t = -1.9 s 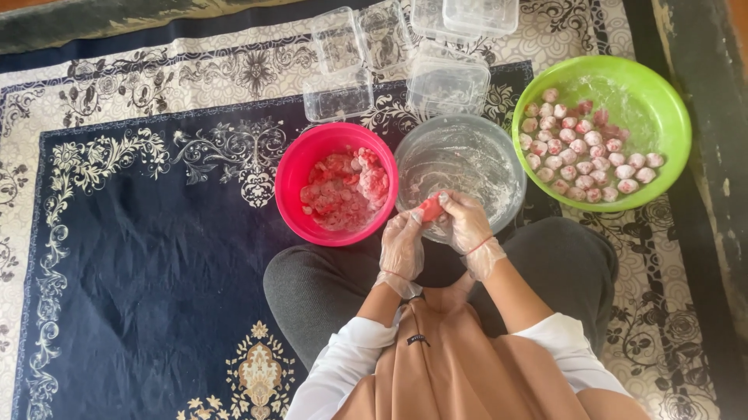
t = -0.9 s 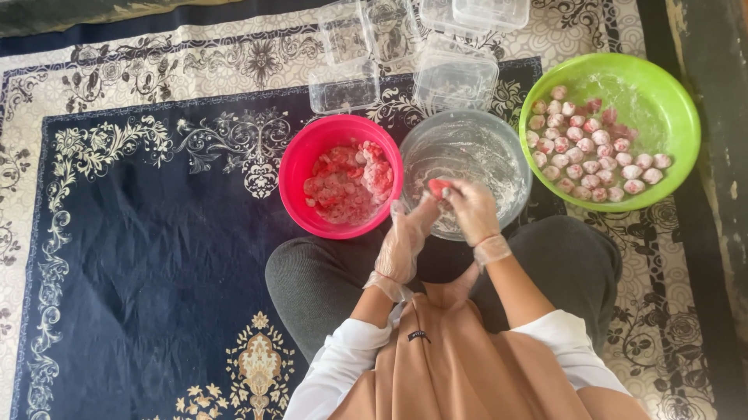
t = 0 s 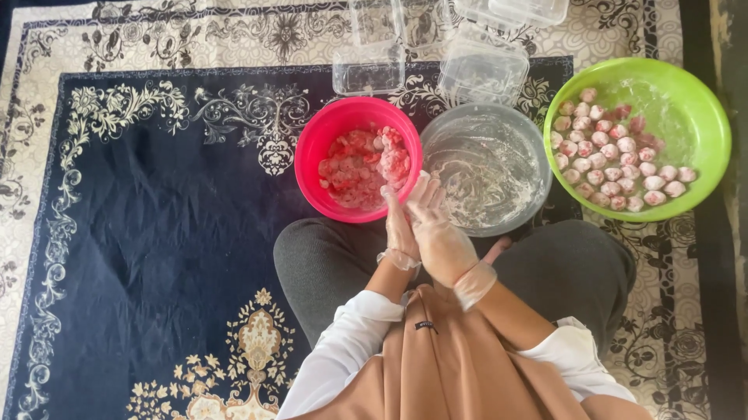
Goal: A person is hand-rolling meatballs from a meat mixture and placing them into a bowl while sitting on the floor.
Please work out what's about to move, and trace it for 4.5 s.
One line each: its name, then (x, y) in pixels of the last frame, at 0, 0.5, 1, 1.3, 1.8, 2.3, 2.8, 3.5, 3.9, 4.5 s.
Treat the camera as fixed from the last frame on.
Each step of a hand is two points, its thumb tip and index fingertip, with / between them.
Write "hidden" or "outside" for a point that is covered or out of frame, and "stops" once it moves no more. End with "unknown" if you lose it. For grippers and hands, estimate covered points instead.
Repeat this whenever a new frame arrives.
left hand: (389, 173)/(421, 173) (403, 170)/(456, 180) (376, 176)/(418, 163) (384, 177)/(426, 166) (383, 174)/(431, 171) (362, 170)/(417, 158) (382, 179)/(423, 169) (372, 182)/(408, 168) (376, 178)/(429, 162) (392, 175)/(437, 172)
right hand: (422, 233)/(413, 220) (422, 227)/(414, 207) (413, 229)/(412, 207) (418, 220)/(415, 213) (416, 220)/(412, 205) (422, 222)/(412, 196) (424, 217)/(420, 203) (428, 219)/(417, 202) (421, 222)/(415, 202) (452, 205)/(437, 195)

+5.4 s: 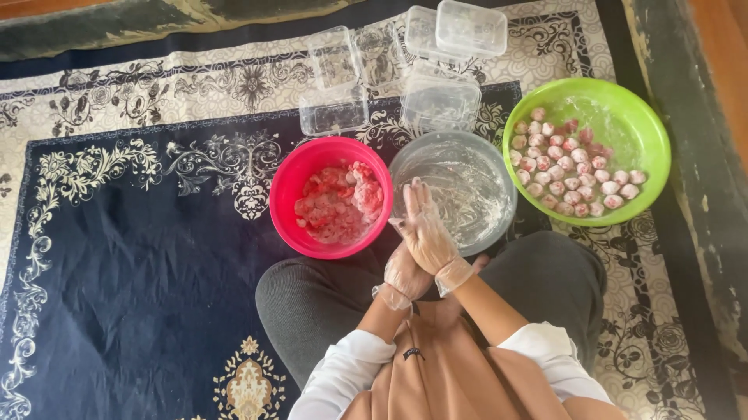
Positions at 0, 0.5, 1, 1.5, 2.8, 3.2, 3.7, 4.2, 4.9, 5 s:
left hand: (394, 237)/(410, 207) (356, 207)/(386, 193) (359, 221)/(398, 204) (367, 256)/(377, 204) (376, 207)/(424, 191) (406, 230)/(403, 197) (375, 213)/(414, 195) (360, 258)/(365, 210) (368, 251)/(377, 203) (368, 249)/(377, 201)
right hand: (394, 225)/(405, 183) (374, 251)/(386, 201) (392, 221)/(408, 180) (368, 255)/(380, 203) (397, 210)/(410, 168) (370, 244)/(385, 188) (388, 225)/(406, 178) (374, 239)/(389, 189) (375, 245)/(389, 197) (375, 238)/(392, 191)

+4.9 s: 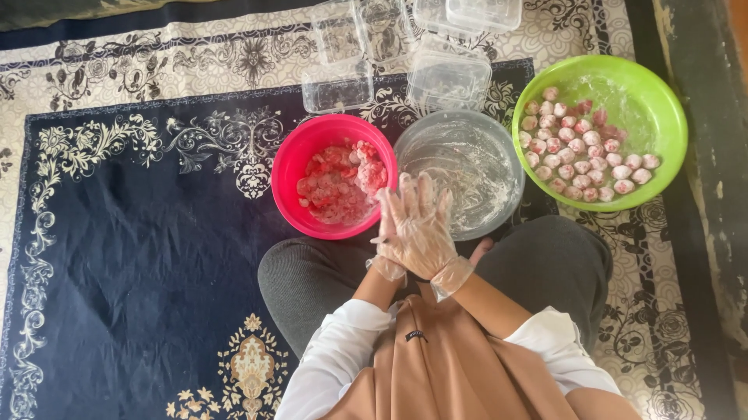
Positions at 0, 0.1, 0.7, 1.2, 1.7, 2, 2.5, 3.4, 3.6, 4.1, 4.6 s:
red hand-rolled meatball: hidden hidden (403, 216) (446, 206) (433, 207) hidden hidden (445, 216) (441, 208) (438, 204) (439, 219)
left hand: (373, 238)/(382, 189) (373, 235)/(383, 186) (384, 192)/(410, 177) (378, 197)/(375, 180) (391, 220)/(386, 197) (389, 221)/(386, 198) stops
right hand: (380, 232)/(395, 183) (380, 225)/(398, 176) (411, 226)/(403, 207) (443, 211)/(439, 201) (438, 192)/(447, 172) (412, 207)/(408, 183) (451, 222)/(439, 222) (439, 219)/(437, 216) (436, 210)/(436, 205) (433, 205)/(432, 200) (431, 223)/(442, 220)

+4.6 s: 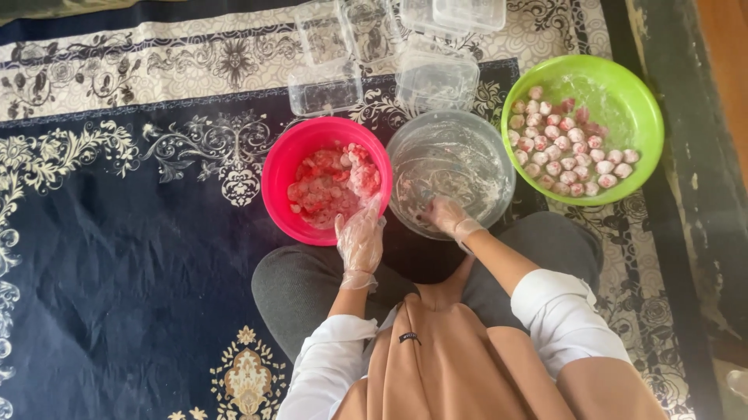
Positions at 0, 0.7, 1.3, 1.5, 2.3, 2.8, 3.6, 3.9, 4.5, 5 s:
red hand-rolled meatball: (425, 215) (611, 141) hidden hidden (581, 144) stops
left hand: (384, 221)/(377, 203) (378, 220)/(375, 197) (377, 223)/(374, 199) (380, 223)/(378, 199) (299, 191)/(280, 174) (262, 192)/(249, 185) (267, 189)/(260, 181) (268, 187)/(260, 179) (276, 185)/(268, 173) (304, 182)/(306, 188)
right hand: (417, 219)/(427, 216) (619, 145)/(614, 131) (612, 145)/(607, 142) (619, 152)/(616, 150) (343, 179)/(336, 177) (307, 201)/(307, 191) (293, 189)/(300, 184) (307, 179)/(312, 164) (307, 171)/(314, 172) (319, 186)/(316, 188)

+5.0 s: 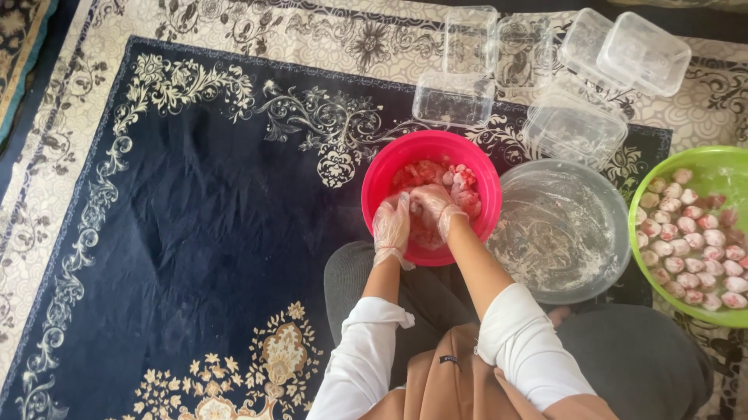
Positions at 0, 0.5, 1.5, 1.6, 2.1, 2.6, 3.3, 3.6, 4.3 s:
small lump of red meat mixture: hidden hidden hidden hidden (419, 227) (455, 235) (470, 244) (486, 253) (488, 266)
left hand: (407, 195)/(402, 200) (402, 191)/(401, 209) (396, 192)/(403, 188) (397, 193)/(406, 188) (396, 191)/(409, 186) (426, 208)/(440, 209) (471, 240)/(478, 232) (471, 243)/(484, 241) (494, 271)/(488, 254)
right hand: (412, 198)/(408, 199) (403, 209)/(401, 205) (405, 202)/(403, 203) (407, 206)/(404, 206) (419, 232)/(415, 226) (461, 252)/(460, 240) (488, 257)/(495, 241) (483, 259)/(491, 245) (488, 266)/(488, 260)

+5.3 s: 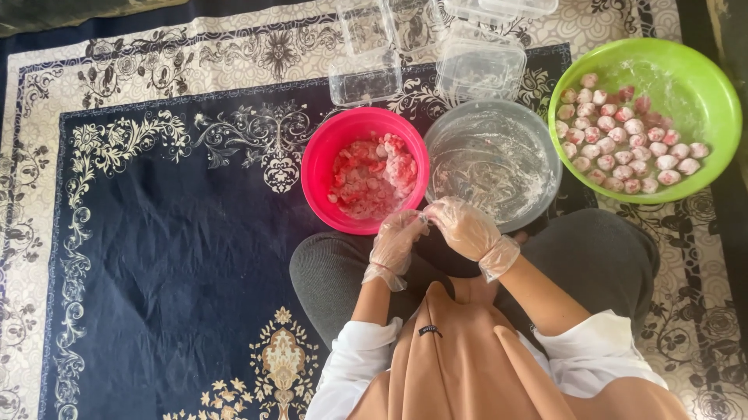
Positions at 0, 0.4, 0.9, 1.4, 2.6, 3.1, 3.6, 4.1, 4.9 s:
small lump of red meat mixture: (423, 218) (397, 213) (378, 206) (376, 202) (429, 222) (442, 232) (447, 219) (455, 220) (450, 210)
left hand: (431, 218)/(430, 221) (403, 207)/(408, 217) (357, 209)/(380, 199) (366, 203)/(378, 191) (442, 217)/(442, 220) (451, 232)/(447, 234) (444, 215)/(454, 236) (461, 233)/(461, 239) (453, 210)/(461, 217)
right hand: (433, 218)/(428, 208) (405, 195)/(405, 189) (404, 171)/(394, 144) (391, 185)/(388, 178) (432, 238)/(425, 213) (445, 226)/(436, 220) (440, 224)/(438, 211) (458, 200)/(454, 206) (452, 196)/(449, 202)

